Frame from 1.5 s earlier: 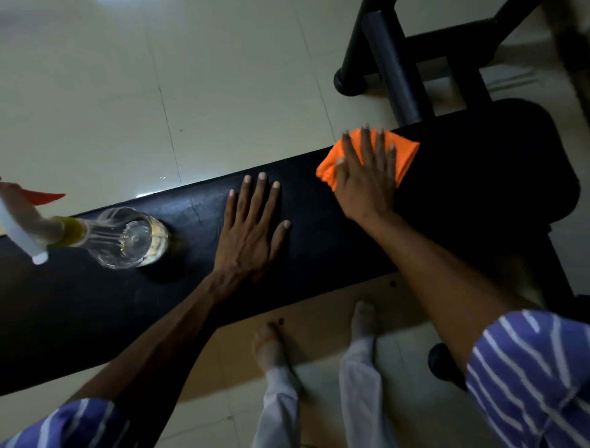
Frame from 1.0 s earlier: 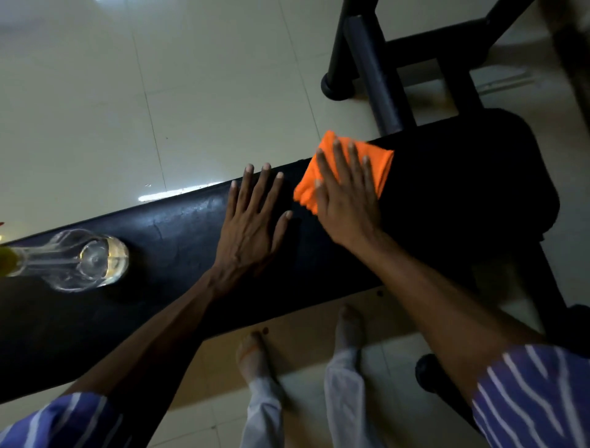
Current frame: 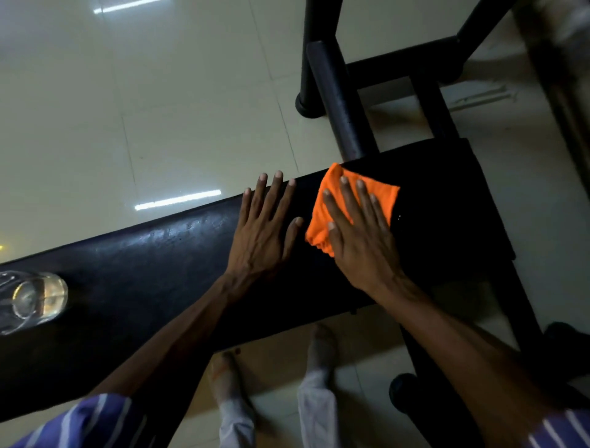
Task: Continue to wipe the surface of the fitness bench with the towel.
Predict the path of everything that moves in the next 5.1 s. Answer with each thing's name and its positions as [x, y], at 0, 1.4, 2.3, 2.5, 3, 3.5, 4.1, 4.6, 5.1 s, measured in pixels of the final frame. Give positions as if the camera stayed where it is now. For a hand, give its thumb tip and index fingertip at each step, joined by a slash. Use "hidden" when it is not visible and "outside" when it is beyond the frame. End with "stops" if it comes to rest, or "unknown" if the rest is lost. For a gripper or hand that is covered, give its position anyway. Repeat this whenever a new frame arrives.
orange towel: [350, 209] [457, 187] [456, 166] [474, 205] [484, 222] [472, 235] [452, 248] [416, 254] [356, 266]
left hand: [296, 217]/[288, 181] [392, 193]/[393, 158] [379, 191]/[377, 156] [408, 189]/[411, 154] [416, 199]/[426, 166] [399, 207]/[413, 176] [362, 224]/[372, 190] [330, 233]/[340, 199] [286, 236]/[290, 201]
right hand: [333, 220]/[331, 188] [438, 194]/[453, 163] [463, 160]/[469, 138] [461, 211]/[478, 186] [476, 225]/[506, 211] [469, 215]/[502, 205] [434, 236]/[459, 215] [394, 248]/[417, 222] [333, 265]/[351, 233]

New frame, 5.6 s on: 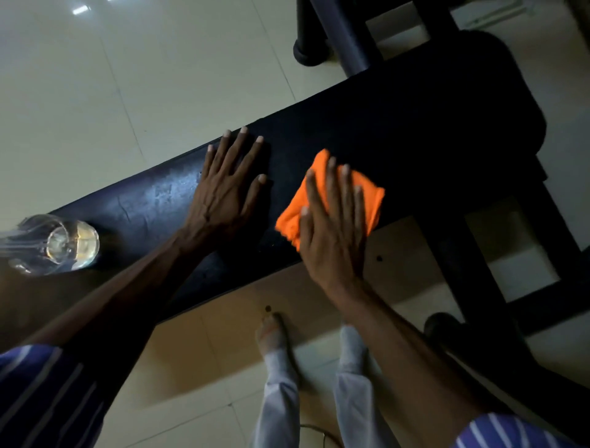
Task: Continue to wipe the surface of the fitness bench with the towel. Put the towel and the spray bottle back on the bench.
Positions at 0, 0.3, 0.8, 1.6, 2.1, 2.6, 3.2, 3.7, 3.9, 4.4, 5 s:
orange towel: [330, 202] [343, 186] [290, 191] [237, 238] [191, 260] [155, 264] [172, 279] [69, 324] [1, 339] outside outside
clear spray bottle with white and red nozzle: [41, 245] [41, 245] [41, 245] [41, 245] [41, 245] [41, 245] [41, 245] [41, 245] [41, 245] [51, 229] [103, 320]
left hand: [260, 174]/[255, 138] [227, 184]/[221, 147] [190, 209]/[181, 173] [141, 267]/[130, 235] [121, 300]/[108, 268] [91, 318]/[78, 289] [152, 272]/[131, 276] [42, 321]/[43, 320] outside outside outside
right hand: [309, 204]/[319, 168] [329, 175]/[342, 139] [272, 180]/[281, 143] [222, 245]/[207, 212] [175, 271]/[156, 239] [136, 279]/[119, 244] [192, 255]/[185, 233] [77, 268]/[81, 240] outside outside outside/[1, 362]

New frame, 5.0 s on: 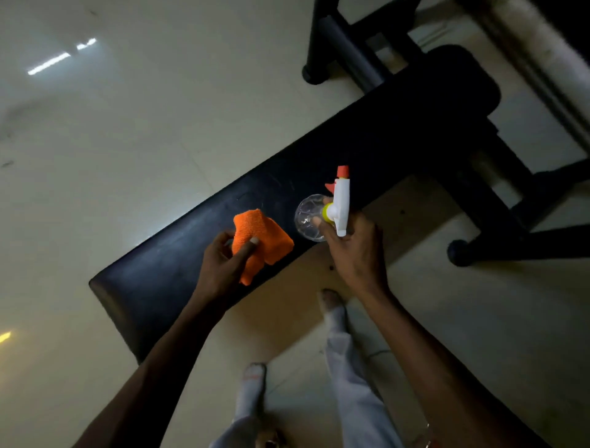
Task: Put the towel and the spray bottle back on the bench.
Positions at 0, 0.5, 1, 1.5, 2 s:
orange towel: [261, 243] [324, 332] outside outside outside
clear spray bottle with white and red nozzle: [324, 214] [416, 352] outside outside outside
left hand: [254, 239]/[248, 237] [323, 328]/[317, 321] outside outside outside
right hand: [316, 221]/[327, 209] [411, 367]/[423, 361] outside outside outside

